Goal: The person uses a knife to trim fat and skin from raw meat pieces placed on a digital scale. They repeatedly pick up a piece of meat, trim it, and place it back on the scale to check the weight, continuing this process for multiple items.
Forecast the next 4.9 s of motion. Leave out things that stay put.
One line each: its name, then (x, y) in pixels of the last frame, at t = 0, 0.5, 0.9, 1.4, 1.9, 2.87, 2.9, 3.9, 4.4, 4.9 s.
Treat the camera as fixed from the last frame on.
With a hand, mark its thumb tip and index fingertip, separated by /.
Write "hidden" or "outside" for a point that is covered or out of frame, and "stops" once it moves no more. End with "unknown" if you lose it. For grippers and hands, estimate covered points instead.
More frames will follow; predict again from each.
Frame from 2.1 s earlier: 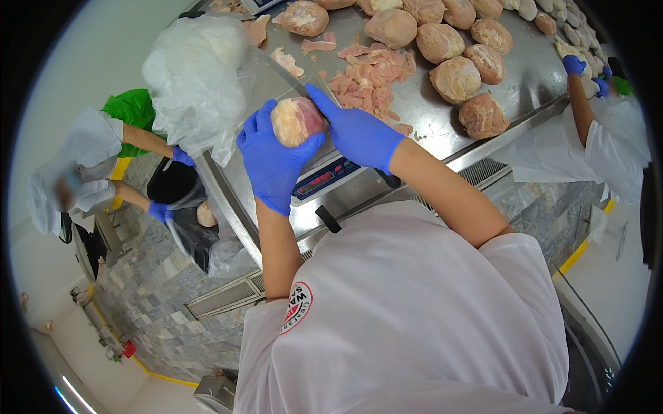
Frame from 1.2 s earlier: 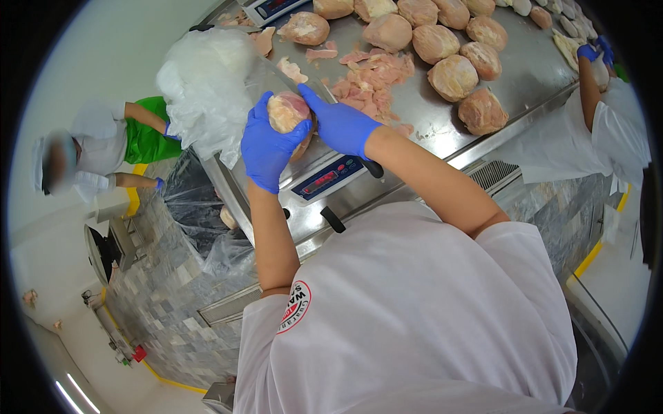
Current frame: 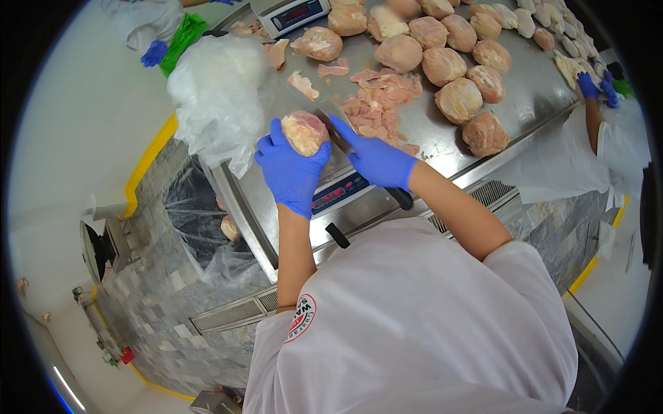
round raw meat piece: (305, 135) (313, 137) (313, 135) (313, 131) (315, 133) (321, 139) (321, 139) (314, 129) (322, 143) (309, 154)
large black-handled knife: (335, 134) (338, 123) (332, 117) (341, 130) (333, 117) (335, 119) (335, 120) (333, 116) (352, 132) (383, 114)
left hand: (328, 148)/(278, 118) (330, 160)/(290, 117) (332, 156)/(288, 119) (333, 148)/(283, 119) (335, 149)/(288, 119) (329, 162)/(307, 114) (329, 162)/(306, 113) (327, 151)/(296, 109) (328, 162)/(293, 106) (274, 166)/(196, 116)
right hand: (355, 155)/(334, 120) (372, 161)/(349, 116) (350, 150)/(337, 114) (349, 146)/(341, 103) (352, 156)/(338, 117) (355, 150)/(340, 111) (357, 154)/(342, 116) (346, 142)/(340, 101) (367, 146)/(359, 108) (394, 138)/(390, 96)

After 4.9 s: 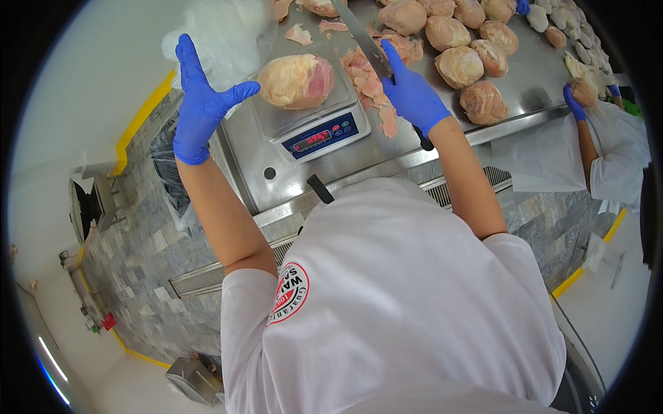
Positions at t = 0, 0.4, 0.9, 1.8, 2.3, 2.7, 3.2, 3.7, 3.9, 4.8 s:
round raw meat piece: (296, 82) (296, 82) (293, 83) (302, 76) (302, 66) (299, 71) (293, 74) (301, 87) (292, 85) (305, 81)
large black-handled knife: (377, 59) (381, 62) (372, 85) (338, 73) (322, 74) (314, 67) (321, 77) (328, 44) (337, 47) (328, 76)
left hand: (257, 86)/(190, 40) (256, 78)/(213, 47) (291, 72)/(248, 57) (311, 91)/(274, 53) (314, 85)/(273, 58) (306, 80)/(265, 54) (300, 82)/(262, 52) (291, 124)/(301, 87) (283, 124)/(294, 95) (314, 116)/(288, 58)
right hand: (386, 83)/(387, 43) (391, 86)/(392, 45) (393, 116)/(380, 72) (381, 114)/(349, 72) (339, 106)/(327, 72) (318, 96)/(313, 64) (337, 111)/(330, 68) (324, 64)/(335, 37) (341, 63)/(344, 33) (354, 95)/(329, 61)

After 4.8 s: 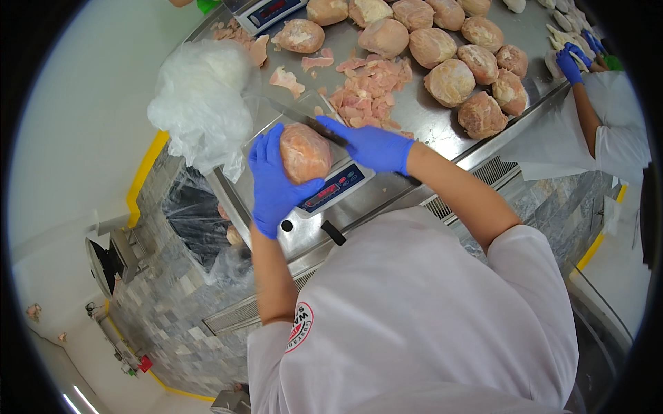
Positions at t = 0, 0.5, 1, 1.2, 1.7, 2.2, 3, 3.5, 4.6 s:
round raw meat piece: (305, 154) (301, 149) (298, 146) (299, 148) (300, 147) (292, 150) (280, 156) (290, 147) (292, 149)
large black-handled knife: (324, 130) (321, 143) (316, 121) (325, 137) (302, 119) (320, 120) (328, 106) (285, 129) (317, 130)
left hand: (320, 178)/(280, 125) (322, 164)/(271, 129) (319, 167)/(270, 124) (317, 169)/(273, 127) (317, 168)/(276, 126) (313, 169)/(257, 123) (292, 169)/(255, 119) (311, 152)/(264, 127) (311, 152)/(263, 130)
right hand: (354, 145)/(322, 114) (388, 170)/(333, 146) (353, 144)/(315, 114) (375, 156)/(326, 126) (336, 144)/(300, 114) (370, 149)/(330, 117) (369, 142)/(330, 104) (344, 160)/(296, 128) (354, 162)/(323, 119)

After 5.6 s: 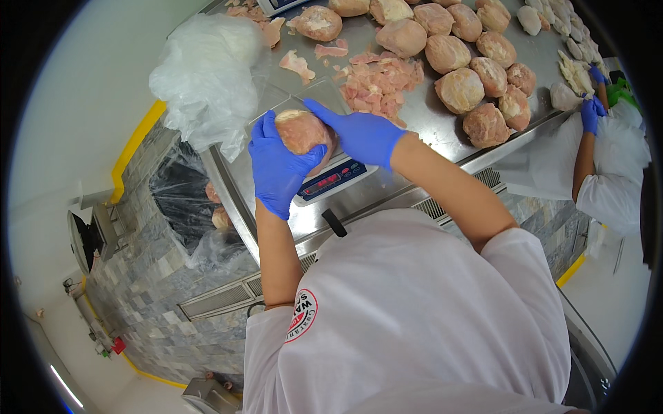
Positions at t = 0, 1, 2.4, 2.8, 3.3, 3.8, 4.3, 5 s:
large black-handled knife: (314, 113) (364, 113) (395, 110) (370, 122) (316, 153) (286, 129) (275, 123) (283, 129)
left hand: (321, 149)/(269, 115) (315, 139)/(264, 113) (270, 152)/(234, 128) (314, 155)/(273, 100) (312, 152)/(277, 106) (311, 156)/(281, 103) (309, 159)/(286, 101) (308, 154)/(285, 101)
right hand: (349, 142)/(313, 107) (383, 136)/(356, 89) (397, 136)/(397, 92) (371, 141)/(379, 103) (340, 164)/(347, 118) (316, 136)/(319, 99) (306, 132)/(301, 96) (318, 137)/(314, 101)

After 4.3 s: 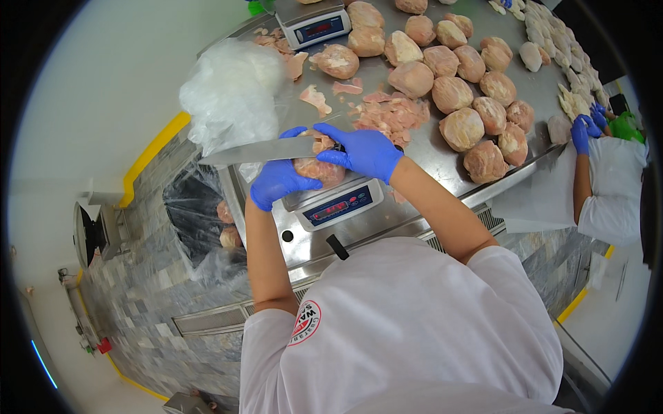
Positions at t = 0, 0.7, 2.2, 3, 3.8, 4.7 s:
large black-handled knife: (295, 148) (301, 155) (349, 176) (306, 163) (314, 135) (409, 121)
left hand: (322, 185)/(306, 130) (322, 179)/(305, 130) (338, 175)/(292, 143) (325, 170)/(288, 135) (327, 185)/(302, 134) (320, 162)/(280, 152)
right hand: (322, 159)/(320, 127) (332, 165)/(331, 132) (378, 193)/(376, 147) (335, 170)/(322, 129) (317, 152)/(315, 120) (403, 150)/(410, 130)

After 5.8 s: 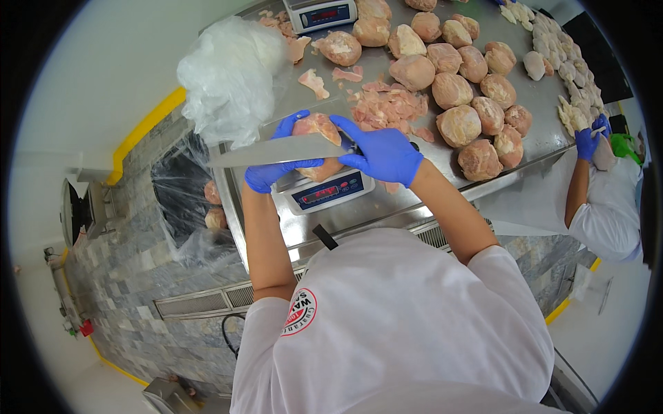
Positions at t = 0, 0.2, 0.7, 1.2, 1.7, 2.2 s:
large black-handled knife: (309, 147) (296, 134) (295, 111) (304, 107) (401, 122) (362, 106)
left hand: (317, 155)/(307, 113) (320, 153)/(306, 110) (314, 150)/(296, 103) (329, 154)/(301, 107) (267, 153)/(247, 137) (282, 188)/(270, 170)
right hand: (341, 161)/(336, 119) (329, 151)/(327, 112) (315, 133)/(321, 105) (329, 128)/(334, 106) (402, 146)/(421, 125) (367, 119)/(368, 103)

